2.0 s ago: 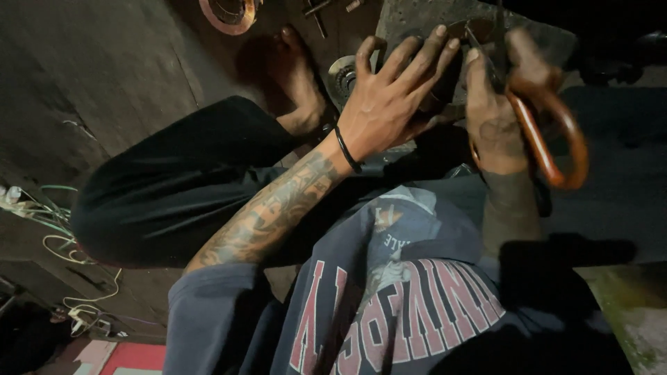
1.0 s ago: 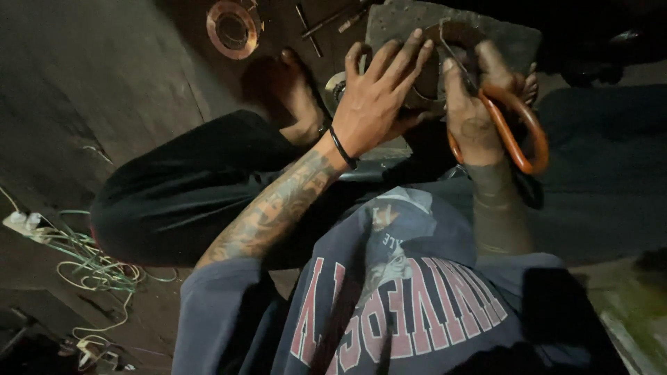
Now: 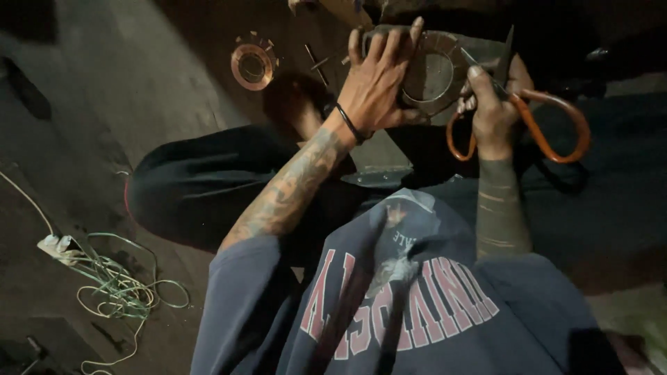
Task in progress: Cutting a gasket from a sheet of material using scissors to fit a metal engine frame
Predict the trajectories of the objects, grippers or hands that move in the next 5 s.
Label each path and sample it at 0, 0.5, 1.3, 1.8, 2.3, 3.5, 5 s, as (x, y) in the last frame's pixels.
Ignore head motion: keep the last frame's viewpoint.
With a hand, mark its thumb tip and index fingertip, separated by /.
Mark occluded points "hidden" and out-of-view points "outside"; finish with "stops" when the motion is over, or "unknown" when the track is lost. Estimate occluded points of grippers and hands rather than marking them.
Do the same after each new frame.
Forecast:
large orange-handled scissors: (505, 94) (498, 91) (458, 79) (453, 84) (455, 86) (465, 86) (471, 89)
left hand: (421, 114)/(415, 22) (424, 116)/(419, 41) (424, 126)/(409, 50) (416, 120)/(422, 56) stops
right hand: (479, 69)/(478, 60) (471, 65)/(473, 65) (430, 72)/(453, 52) (435, 77)/(442, 71) (441, 73)/(445, 76) (439, 72)/(460, 60) (445, 79)/(472, 57)

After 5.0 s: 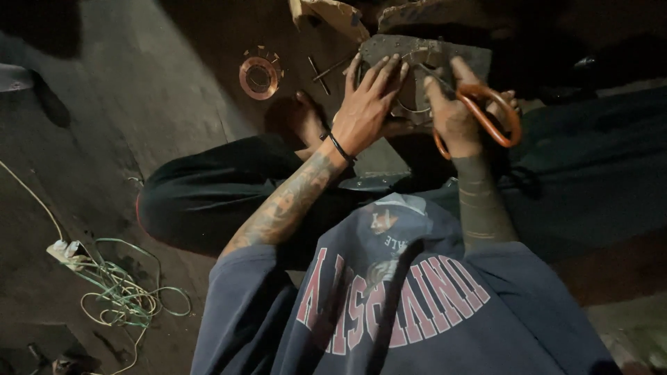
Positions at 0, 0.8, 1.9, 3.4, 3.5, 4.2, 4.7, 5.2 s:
large orange-handled scissors: (456, 92) (437, 66) (438, 105) (451, 66) (471, 75) (437, 95) (434, 93) (460, 73)
dark ring with gasket material: (418, 87) (418, 87) (412, 106) (415, 90) stops
left hand: (406, 115)/(405, 62) (408, 113)/(411, 58) (403, 141)/(398, 80) (403, 122)/(393, 94) (404, 127)/(394, 91) (411, 119)/(398, 69) (404, 114)/(399, 68) (405, 123)/(402, 74)
right hand: (432, 82)/(456, 62) (421, 57)/(431, 51) (417, 94)/(427, 84) (427, 68)/(435, 52) (438, 67)/(450, 56) (417, 85)/(436, 72) (418, 77)/(428, 86) (429, 65)/(428, 62)

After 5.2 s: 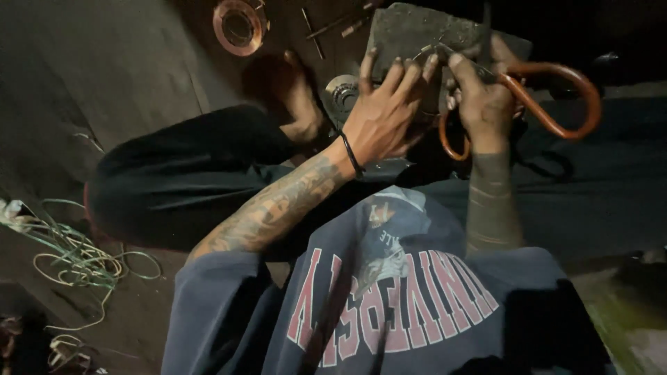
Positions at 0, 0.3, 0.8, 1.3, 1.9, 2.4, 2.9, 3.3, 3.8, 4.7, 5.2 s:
large orange-handled scissors: (493, 73) (491, 90) (469, 103) (468, 97) (489, 99) (463, 102) (469, 106) (463, 104) (466, 81) (454, 121) (456, 107)
dark ring with gasket material: (442, 87) (442, 87) (442, 87) (442, 87) (442, 87) (442, 87) (442, 87) (442, 87) (442, 87) (416, 106) (426, 102)
left hand: (419, 120)/(427, 65) (429, 120)/(427, 44) (429, 114)/(425, 57) (430, 108)/(427, 52) (425, 114)/(426, 57) (422, 108)/(424, 56) (420, 113)/(423, 59) (417, 117)/(423, 59) (421, 118)/(427, 65) (398, 148)/(401, 90) (414, 136)/(415, 86)
right hand: (459, 58)/(458, 53) (459, 74)/(473, 68) (442, 81)/(453, 72) (447, 73)/(451, 75) (456, 77)/(459, 82) (442, 74)/(450, 85) (446, 79)/(459, 73) (442, 75)/(449, 80) (440, 62)/(450, 50) (431, 108)/(462, 91) (438, 95)/(449, 91)

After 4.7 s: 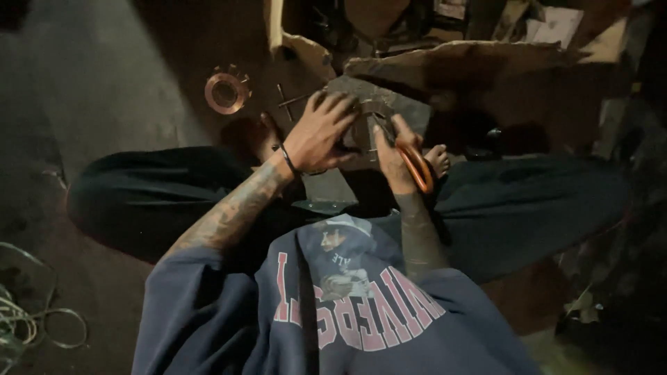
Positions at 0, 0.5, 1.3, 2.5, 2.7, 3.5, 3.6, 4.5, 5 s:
large orange-handled scissors: (396, 142) (397, 130) (404, 119) (410, 125) (405, 123) (419, 135) (413, 133) (410, 96) (425, 123)
dark ring with gasket material: (367, 127) (374, 125) (385, 118) stops
left hand: (354, 159)/(356, 112) (366, 149)/(366, 108) (367, 140)/(370, 107) (370, 142)/(376, 100) (369, 138)/(376, 100) (372, 125)/(378, 89) (374, 134)/(378, 94) (374, 132)/(380, 99) (366, 120)/(374, 93)
right hand: (378, 131)/(399, 119) (383, 120)/(391, 119) (388, 111)/(402, 99) (393, 114)/(397, 111) (389, 110)/(392, 113) (398, 122)/(414, 111) (395, 121)/(400, 111) (396, 104)/(397, 85) (403, 111)/(426, 98)

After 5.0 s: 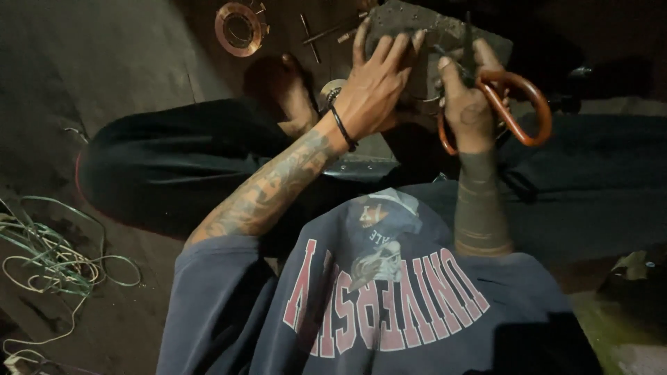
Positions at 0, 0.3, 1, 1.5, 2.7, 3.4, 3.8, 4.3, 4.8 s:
large orange-handled scissors: (474, 79) (460, 75) (441, 51) (470, 86) (473, 48) (493, 88) (469, 84) (442, 75) (437, 79)
dark ring with gasket material: (426, 71) (426, 71) (426, 71) (426, 71) (426, 71) (416, 76) (410, 88) (414, 96) (418, 93)
left hand: (399, 79)/(411, 42) (409, 99)/(414, 44) (407, 83)/(419, 43) (401, 95)/(417, 36) (408, 90)/(419, 46) (403, 129)/(418, 87) (393, 131)/(411, 102) (400, 128)/(413, 82) (402, 134)/(413, 76)
right hand: (446, 64)/(479, 45) (433, 57)/(441, 63) (430, 37)/(443, 34) (441, 70)/(452, 61) (439, 38)/(452, 23) (463, 67)/(469, 61) (443, 68)/(456, 57) (415, 75)/(435, 58) (420, 76)/(439, 60)

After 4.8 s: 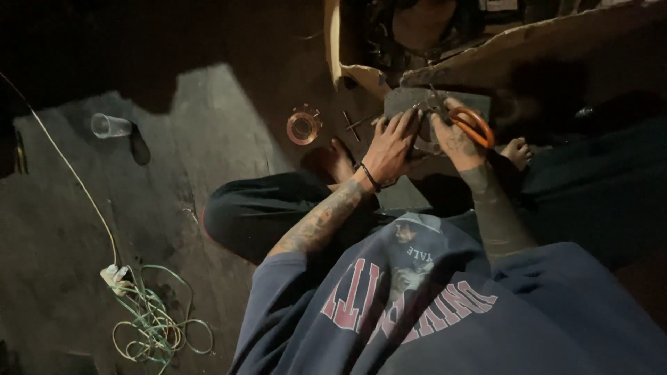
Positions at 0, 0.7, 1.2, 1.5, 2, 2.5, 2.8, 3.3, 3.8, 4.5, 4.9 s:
large orange-handled scissors: (447, 116) (445, 120) (454, 105) (473, 117) (459, 118) (449, 122) (441, 118) (468, 104) (461, 125) (462, 127) (460, 114)
left hand: (423, 160)/(420, 112) (429, 154)/(421, 108) (426, 145)/(418, 121) (431, 148)/(420, 96) (426, 143)/(417, 100) (424, 139)/(416, 98) (422, 136)/(417, 100) (421, 144)/(418, 116) (428, 143)/(417, 101) (420, 133)/(419, 98) (421, 129)/(421, 97)
right hand: (432, 116)/(446, 102) (434, 108)/(444, 97) (441, 110)/(444, 95) (448, 109)/(449, 109) (439, 115)/(448, 104) (431, 112)/(446, 100) (428, 106)/(433, 110) (442, 104)/(447, 94) (440, 122)/(458, 110) (445, 120)/(453, 108) (444, 109)/(443, 98)

